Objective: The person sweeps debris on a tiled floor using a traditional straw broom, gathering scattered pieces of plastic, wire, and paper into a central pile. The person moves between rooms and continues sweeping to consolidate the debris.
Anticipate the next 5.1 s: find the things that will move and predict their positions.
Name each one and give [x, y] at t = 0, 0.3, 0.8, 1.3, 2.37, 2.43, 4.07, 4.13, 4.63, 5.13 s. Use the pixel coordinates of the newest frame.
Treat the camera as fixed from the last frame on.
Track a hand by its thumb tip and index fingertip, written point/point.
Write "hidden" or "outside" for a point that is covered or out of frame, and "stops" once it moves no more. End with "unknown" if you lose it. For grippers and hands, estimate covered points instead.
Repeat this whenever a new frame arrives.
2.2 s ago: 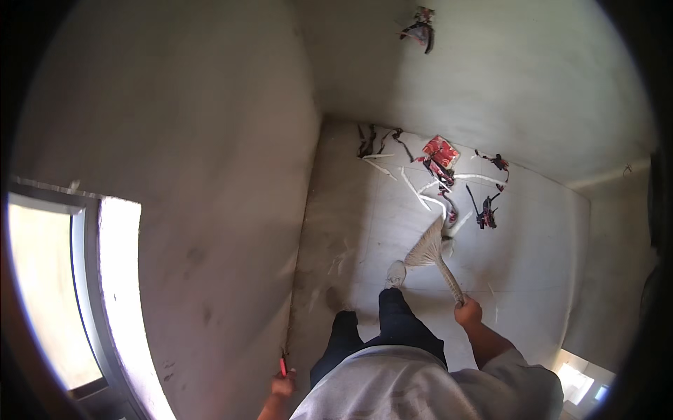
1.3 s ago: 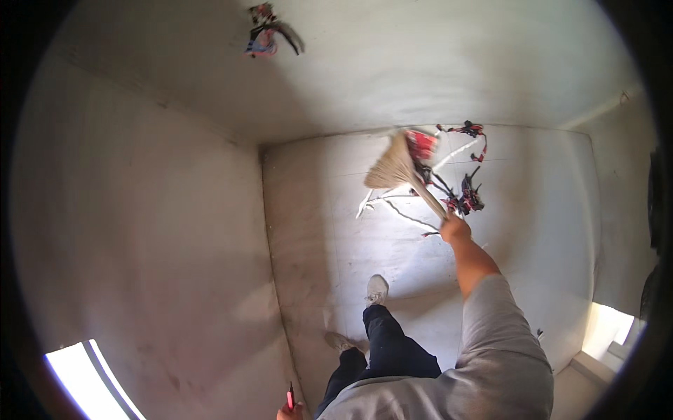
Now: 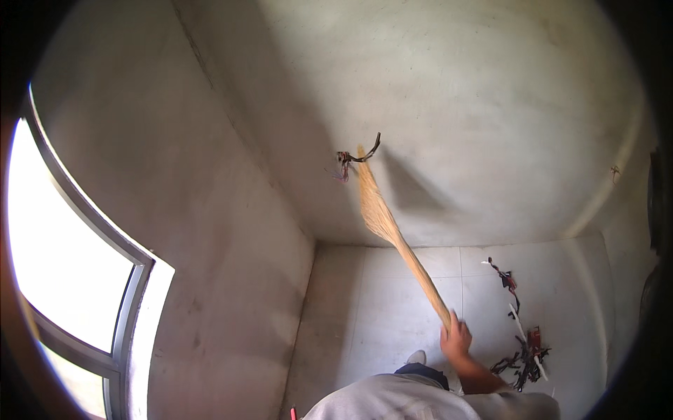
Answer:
straw broom: [393, 233] [449, 288] [499, 314] [434, 285] [540, 319] [541, 327] [518, 403] [528, 407] hidden outside
red utility knife: [293, 413] [308, 372] [349, 331] [371, 313] [449, 285] [461, 287] [596, 311] [599, 315] [602, 289] [623, 308]
short curved black tape strip: [371, 150] [449, 220] [430, 284] [430, 284] [430, 284] [430, 284] hidden hidden hidden hidden
left hand: [304, 412]/[300, 418] [318, 381]/[313, 386] [354, 342]/[343, 345] [374, 323]/[361, 328] [448, 295]/[444, 296] [457, 292]/[453, 293] [595, 309]/[594, 303] [597, 314]/[596, 308] [598, 291]/[598, 285] [620, 310]/[620, 306]
right hand: [444, 328]/[454, 311] [465, 374]/[472, 371] [464, 380]/[468, 376] [449, 314]/[449, 315] [533, 364]/[533, 365] [530, 367]/[530, 367] [526, 381]/[523, 380] [535, 386]/[533, 385] [556, 413]/[554, 413] [531, 419]/[529, 418]

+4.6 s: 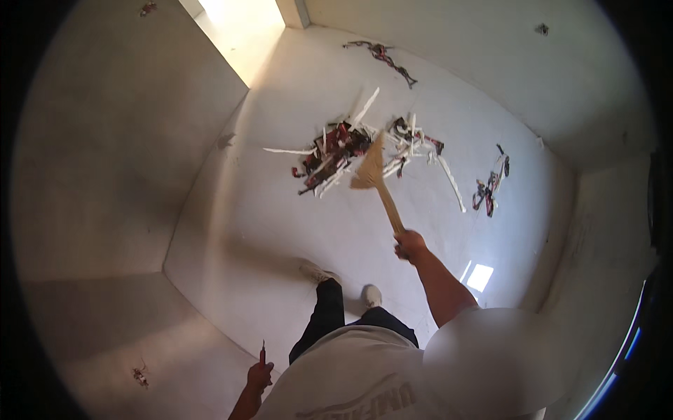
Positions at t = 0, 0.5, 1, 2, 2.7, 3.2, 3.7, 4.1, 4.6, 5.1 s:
straw broom: [377, 181] [431, 241] [323, 129] [420, 142] [518, 215] [437, 118] [503, 164] [504, 204] [489, 131] [480, 103]
red utility knife: [262, 355] [214, 272] [225, 285] [267, 277] [359, 201] [384, 170] [341, 166] [396, 168] [435, 143] [412, 138]
red wrapper tangled with tape scraps: [334, 149] [334, 149] [313, 117] [279, 43] stops
bunch of white strips and tape: [415, 140] [415, 140] [415, 140] [415, 140] [415, 140] [404, 117] [347, 86] stops
left hand: [273, 363]/[270, 370] [224, 282]/[224, 289] [236, 290]/[236, 299] [277, 290]/[277, 290] [363, 212]/[357, 218] [393, 182]/[387, 188] [350, 179]/[345, 186] [403, 180]/[396, 184] [442, 154]/[435, 158] [419, 149]/[414, 155]
right hand: [396, 235]/[397, 238] [425, 259]/[424, 261] [317, 128]/[318, 130] [431, 192]/[436, 189] [507, 230]/[505, 232] [435, 146]/[434, 150] [497, 208]/[499, 212] [488, 218]/[488, 223] [512, 186]/[510, 179] [512, 162]/[508, 155]

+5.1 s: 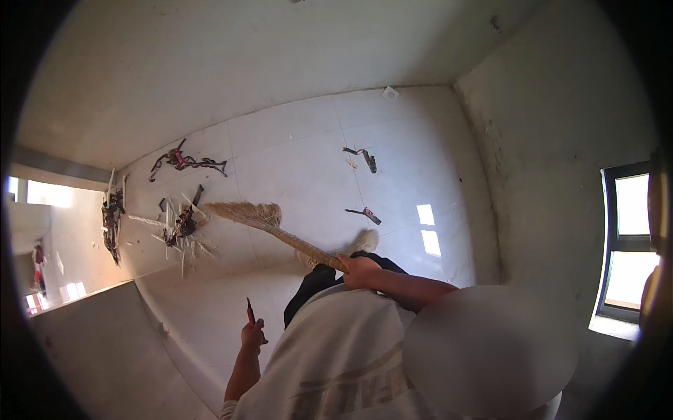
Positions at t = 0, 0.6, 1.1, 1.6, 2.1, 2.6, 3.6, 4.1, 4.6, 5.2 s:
straw broom: [271, 228] [284, 211] [336, 162] [414, 161] [285, 161] [325, 161] [257, 149] [402, 94] [335, 108] [203, 141]
red utility knife: [250, 314] [239, 317] [240, 298] [285, 300] [275, 271] [251, 308] [218, 313] [246, 207] [230, 215] [190, 302]
bent black tape strip: [364, 155] [364, 155] [364, 155] [364, 155] [252, 168] [179, 187] hidden hidden hidden hidden
left hand: [262, 321]/[263, 327] [249, 322]/[248, 330] [253, 304]/[254, 311] [299, 306]/[299, 315] [290, 278]/[289, 287] [261, 310]/[263, 318] [229, 315]/[232, 320] [253, 212]/[251, 221] [241, 218]/[242, 228] [198, 298]/[203, 303]
right hand: [346, 275]/[341, 255] [353, 260]/[350, 240] [376, 216]/[380, 204] [404, 189]/[404, 191] [326, 193]/[325, 193] [330, 201]/[331, 204] [315, 181]/[319, 175] [405, 121]/[405, 125] [348, 149]/[352, 151] [208, 161]/[210, 163]

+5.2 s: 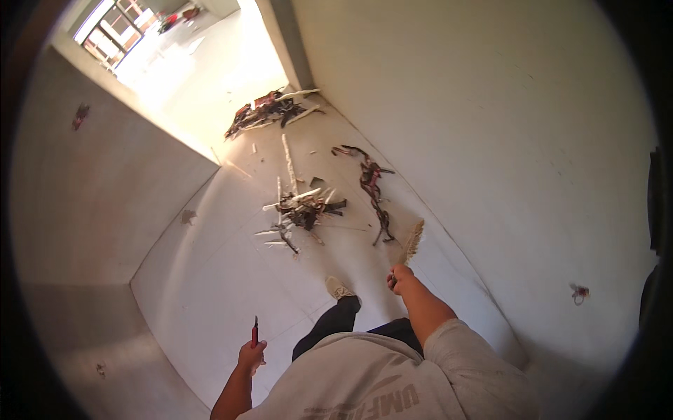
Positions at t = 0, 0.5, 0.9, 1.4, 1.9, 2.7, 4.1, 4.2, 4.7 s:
straw broom: [410, 250] [365, 185] [289, 127] [263, 192] [314, 267] [249, 103] [279, 195] [301, 183] [249, 88]
red utility knife: [254, 334] [261, 379] [298, 364] [317, 348] [409, 374] [309, 244] [290, 304] [279, 289] [259, 205]
long twisted red-black tape: [371, 181] [361, 170] [283, 126] [265, 124] [265, 124] hidden hidden hidden hidden
bunch of white strips and tape: [305, 209] [305, 209] [305, 209] [305, 209] [305, 209] [280, 110] [258, 114] [258, 114] hidden
left hand: [265, 344]/[263, 349] [274, 386]/[264, 379] [308, 368]/[303, 364] [328, 343]/[336, 348] [422, 366]/[430, 371] [318, 234]/[325, 245] [298, 294]/[307, 299] [291, 277]/[299, 282] [268, 195]/[274, 206]
right hand: [393, 269]/[391, 271] [347, 196]/[348, 198] [294, 141]/[295, 142] [320, 218]/[322, 218] [345, 247]/[346, 246] [276, 104]/[275, 104] [308, 158]/[305, 160] [323, 146]/[322, 148] [270, 80]/[271, 80]

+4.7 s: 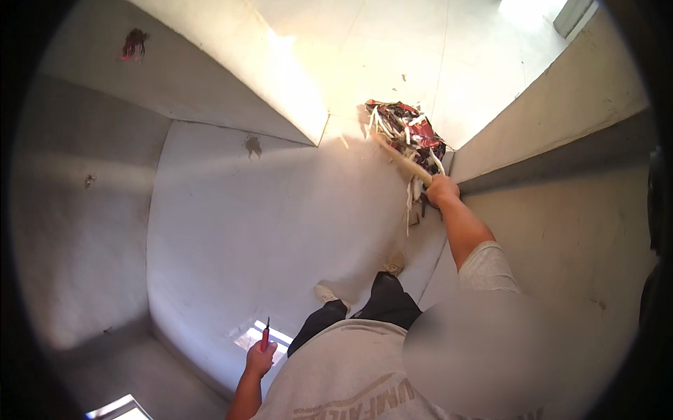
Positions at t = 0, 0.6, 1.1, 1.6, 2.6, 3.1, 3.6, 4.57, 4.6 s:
straw broom: [406, 163] [416, 200] [406, 189] [396, 102] [402, 51] [381, 31] [370, 74] [350, 68] [350, 61]
red utility knife: [265, 337] [264, 272] [257, 170] [248, 191] [297, 159] [278, 169] [269, 160] stops
red wrapper tangled with tape scraps: [416, 129] [430, 117] [430, 117] [420, 67] [389, 53] [260, 46] stops
white square cover plate: [428, 182] [428, 182] [428, 182] [412, 149] [378, 91] [307, 98] stops
left hand: [275, 345]/[273, 349] [271, 281]/[266, 286] [263, 180]/[260, 185] [253, 201]/[249, 207] [305, 165]/[299, 176] [284, 172]/[279, 183] [276, 162]/[271, 172] [281, 167]/[278, 176] [281, 165]/[279, 175]
right hand: [432, 191]/[434, 187] [419, 309]/[424, 310] [391, 198]/[393, 200] [398, 147]/[398, 150] [389, 70]/[392, 72] [403, 74]/[410, 66] [361, 94]/[363, 96] [391, 67]/[390, 70] [388, 63]/[388, 66]

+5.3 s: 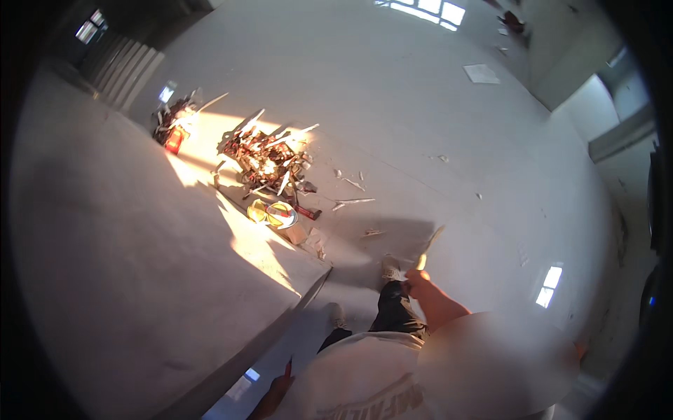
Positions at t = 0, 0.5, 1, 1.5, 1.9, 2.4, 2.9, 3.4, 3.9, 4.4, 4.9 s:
straw broom: [425, 254] [330, 155] [417, 212] [497, 304] [536, 308] [559, 330] [542, 378] [534, 394] outside outside outside
red utility knife: [288, 369] [330, 394] [334, 353] [338, 304] [455, 264] [551, 263] [595, 258] [591, 308] [583, 347] [543, 416] outside
left hand: [297, 370]/[294, 373] [341, 397]/[343, 406] [344, 357]/[343, 359] [345, 312]/[339, 312] [475, 258]/[466, 254] [562, 262]/[557, 256] [594, 262]/[591, 259] [592, 329]/[590, 326] [580, 351]/[581, 345] [543, 415]/[547, 410] outside
right hand: [415, 274]/[416, 276] [341, 185]/[343, 187] [457, 272]/[462, 275] [486, 347]/[486, 350] [521, 341]/[519, 348] [533, 351]/[528, 354] [538, 363]/[535, 362] [538, 383]/[536, 381] [517, 409]/[514, 407] [492, 406]/[492, 403] outside

